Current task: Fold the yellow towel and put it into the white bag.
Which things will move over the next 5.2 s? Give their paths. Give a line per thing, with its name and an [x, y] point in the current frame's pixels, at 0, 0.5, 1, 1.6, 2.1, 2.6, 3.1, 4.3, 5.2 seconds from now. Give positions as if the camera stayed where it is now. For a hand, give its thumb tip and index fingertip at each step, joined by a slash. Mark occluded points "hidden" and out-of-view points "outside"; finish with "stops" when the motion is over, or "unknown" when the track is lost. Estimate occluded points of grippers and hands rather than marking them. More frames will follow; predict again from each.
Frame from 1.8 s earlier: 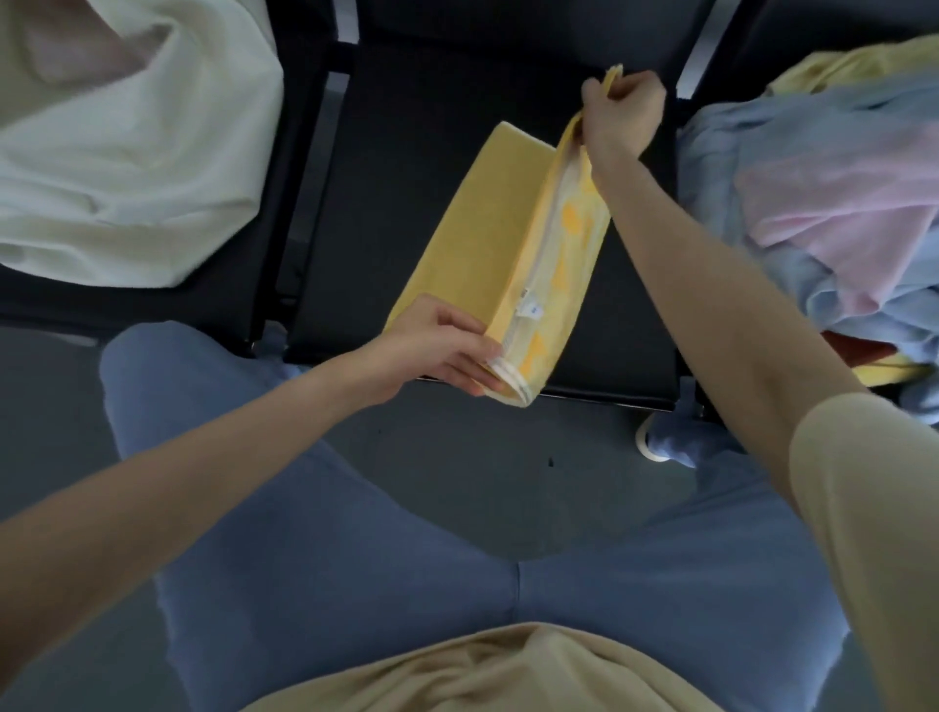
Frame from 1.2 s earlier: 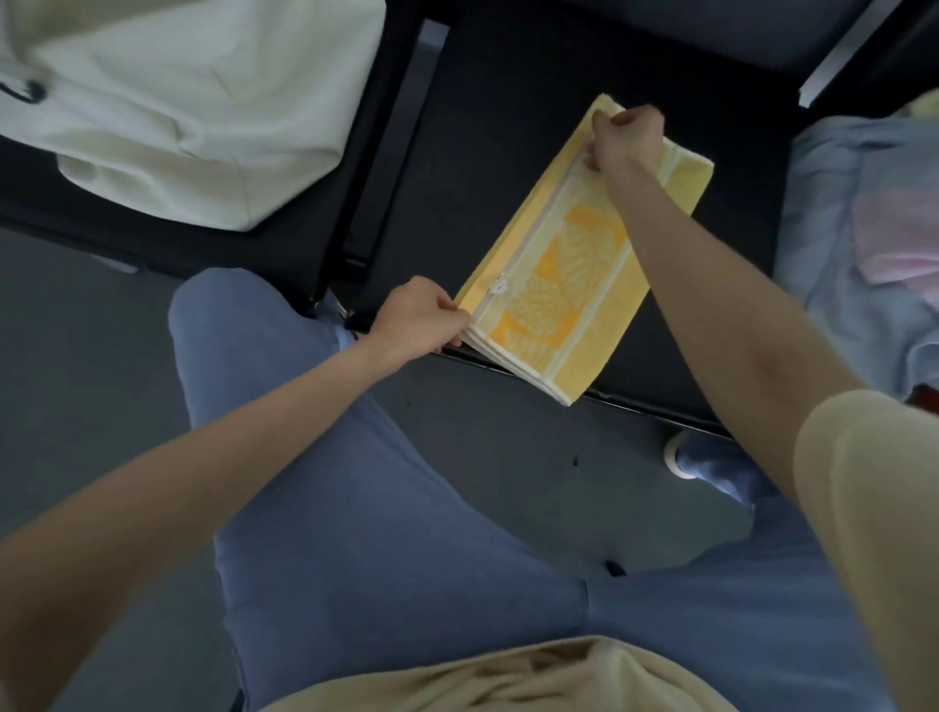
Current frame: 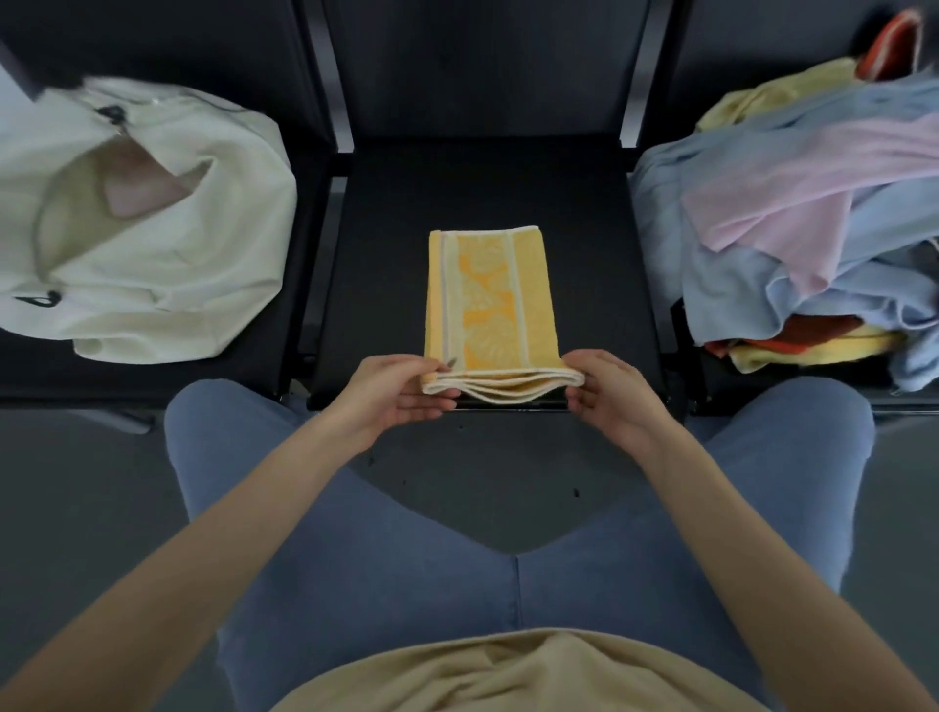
yellow patterned towel: [494, 313] [490, 300] [489, 300] [498, 356] [494, 359] [490, 354] [334, 287] [126, 151] [167, 150]
left hand: [441, 366]/[450, 373] [438, 303]/[445, 309] [451, 371]/[459, 324] [447, 380]/[447, 390] [443, 319]/[421, 315] [451, 340]/[419, 353] [258, 255]/[244, 267] [54, 121]/[63, 114] [193, 171]/[164, 136]
right hand: [564, 363]/[562, 360] [547, 308]/[548, 305] [545, 378]/[517, 320] [557, 366]/[553, 377] [531, 347]/[545, 334] [524, 333]/[552, 339] [347, 253]/[368, 249] [142, 139]/[144, 112] [174, 115]/[154, 105]

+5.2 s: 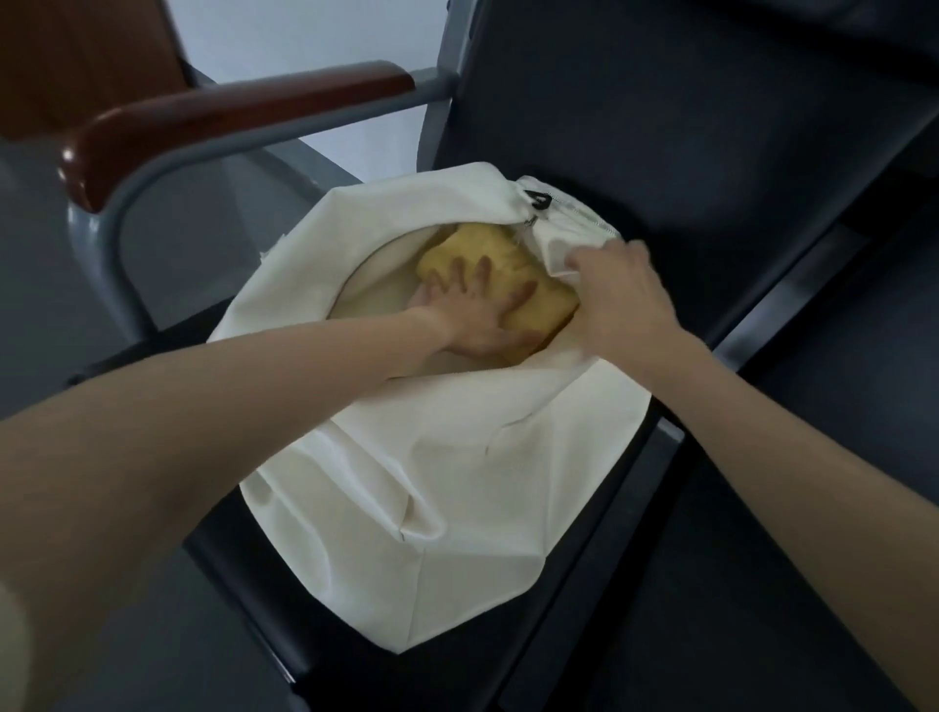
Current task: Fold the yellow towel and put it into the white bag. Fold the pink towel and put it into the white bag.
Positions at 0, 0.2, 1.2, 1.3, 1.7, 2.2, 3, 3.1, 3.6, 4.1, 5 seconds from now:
yellow patterned towel: [502, 276] [494, 280] [461, 269] stops
pink towel: outside outside outside outside outside outside outside outside outside outside [765, 699]
left hand: [532, 338]/[527, 278] [525, 349]/[523, 279] [644, 316]/[605, 281] [781, 372]/[718, 318] outside outside unknown
right hand: [590, 295]/[571, 266] [591, 319]/[576, 284] [828, 509]/[786, 421] outside outside unknown

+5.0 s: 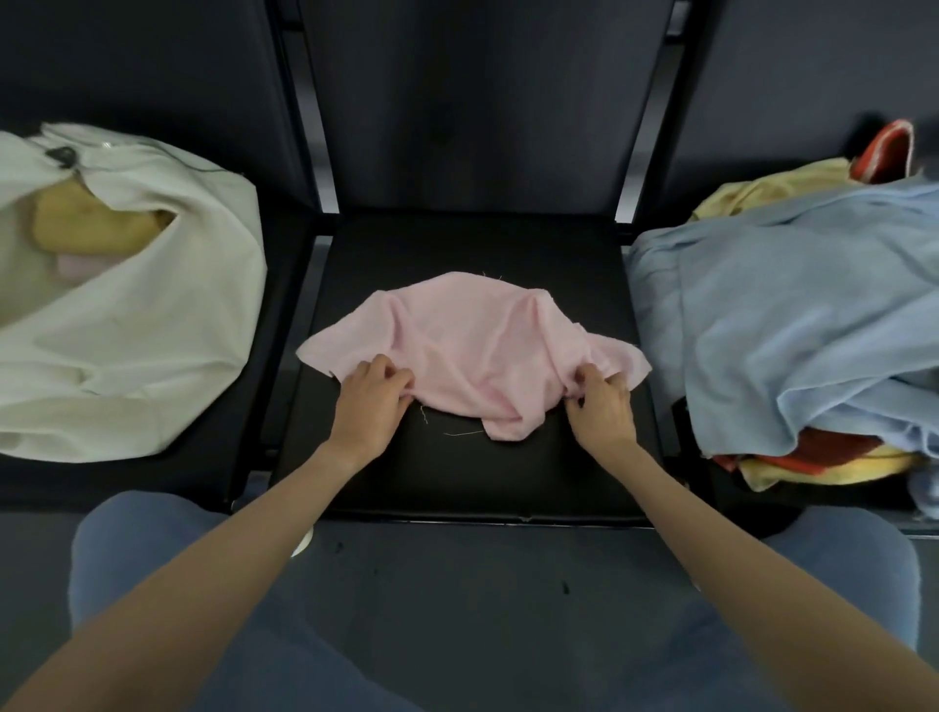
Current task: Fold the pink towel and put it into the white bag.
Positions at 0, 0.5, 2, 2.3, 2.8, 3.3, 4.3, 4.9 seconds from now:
pink towel: [472, 349] [457, 376] [491, 334] [521, 356] [452, 401] [457, 412] [487, 397] [469, 409]
left hand: [410, 396]/[406, 385] [337, 325]/[336, 323] [467, 261]/[487, 248] [606, 209]/[623, 217] [410, 271]/[418, 259] [486, 497]/[490, 495] [528, 437]/[528, 436] [398, 333]/[393, 335]
right hand: [573, 398]/[580, 373] [624, 316]/[634, 291] [615, 358]/[605, 338] [645, 368]/[636, 336] [597, 409]/[598, 407] [590, 432]/[599, 424] [530, 461]/[531, 463] [539, 452]/[537, 452]

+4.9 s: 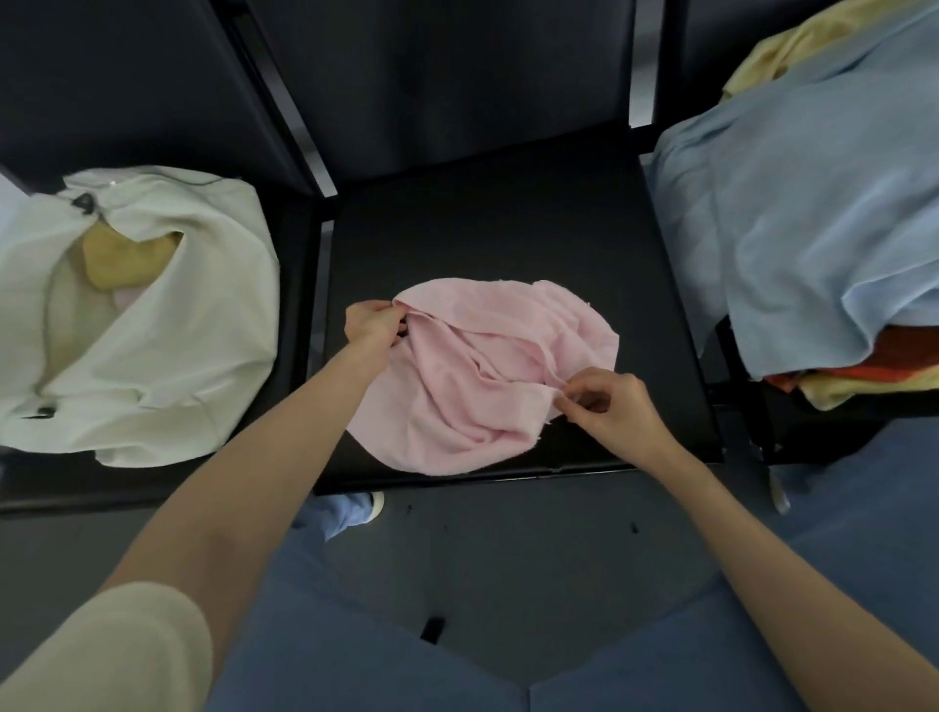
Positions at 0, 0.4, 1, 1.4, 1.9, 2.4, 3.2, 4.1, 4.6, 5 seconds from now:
pink towel: [477, 370] [479, 366] [499, 302] [459, 229] [467, 228] [441, 231] [461, 349] [450, 334] [491, 346] [460, 363]
left hand: [404, 305]/[401, 307] [390, 290]/[386, 282] [279, 177]/[299, 187] outside outside [228, 237]/[247, 227] [500, 493]/[512, 444] [555, 440]/[546, 436] [571, 472]/[564, 474] [450, 472]/[441, 472]
right hand: [558, 403]/[556, 403] [573, 400]/[580, 401] [739, 220]/[738, 225] [870, 62]/outside outside [656, 209]/[657, 200] [622, 453]/[615, 443] [578, 229]/[601, 225] [615, 198]/[638, 201] [485, 200]/[485, 204]

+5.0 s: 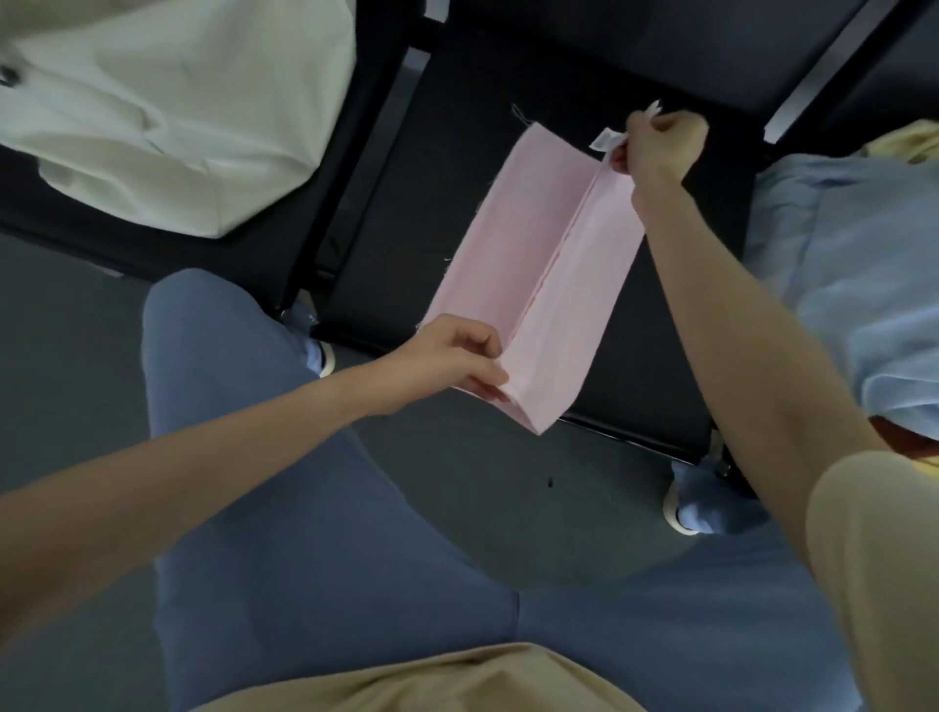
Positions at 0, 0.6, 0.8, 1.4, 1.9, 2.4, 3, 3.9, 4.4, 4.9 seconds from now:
pink towel: [540, 279] [516, 284] [525, 274] [540, 294] [561, 278] [551, 266] [548, 272] [546, 293] [488, 251] outside
left hand: [501, 378]/[496, 374] [408, 362]/[402, 372] [421, 330]/[407, 331] [446, 359]/[432, 365] [471, 290]/[485, 296] [477, 266]/[484, 249] [473, 339]/[480, 330] [504, 271]/[480, 225] [451, 238]/[432, 233] outside
right hand: [634, 125]/[636, 131] [539, 152]/[550, 155] [577, 283]/[618, 264] [575, 389]/[583, 394] [613, 339]/[605, 338] [603, 311]/[620, 287] [587, 368]/[577, 347] [597, 291]/[621, 273] [537, 246]/[562, 246] [268, 3]/outside

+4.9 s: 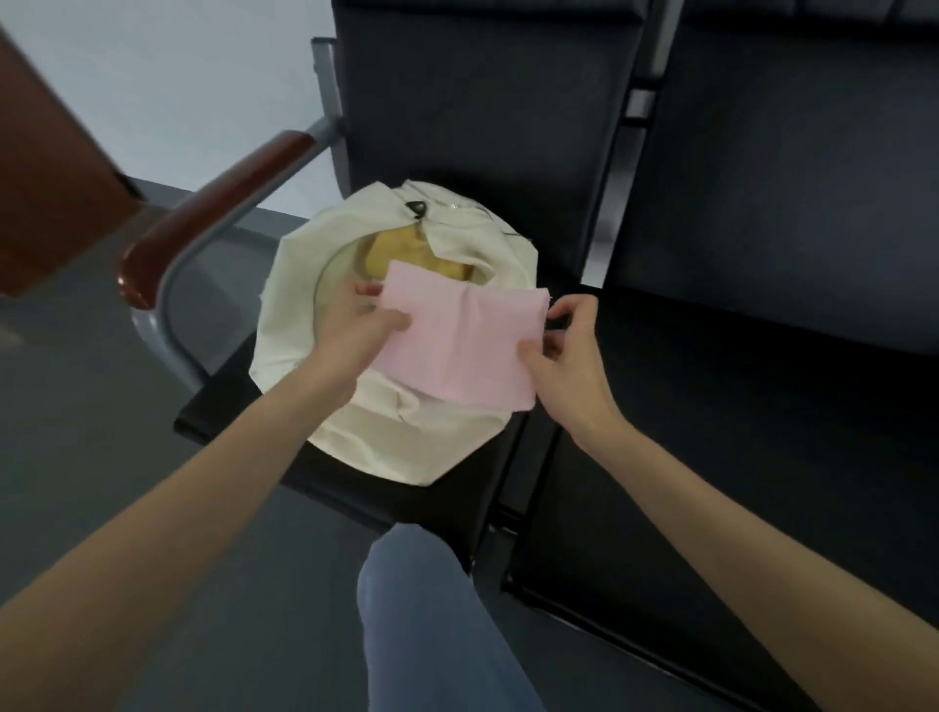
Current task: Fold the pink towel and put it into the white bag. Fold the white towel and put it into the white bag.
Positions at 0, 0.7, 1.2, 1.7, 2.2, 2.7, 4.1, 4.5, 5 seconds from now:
pink towel: [461, 338] [389, 269] [406, 211] [425, 244] [421, 244] [419, 245] hidden hidden hidden
left hand: [407, 312]/[383, 285] [340, 251]/[370, 230] [365, 190]/[375, 173] [388, 227]/[390, 214] [461, 249]/[449, 229] [431, 244]/[430, 235] outside outside outside
right hand: [531, 340]/[546, 317] [425, 262]/[418, 256] [438, 220]/[435, 185] [448, 266]/[455, 241] [486, 223]/[483, 194] [480, 231]/[478, 208] outside outside outside

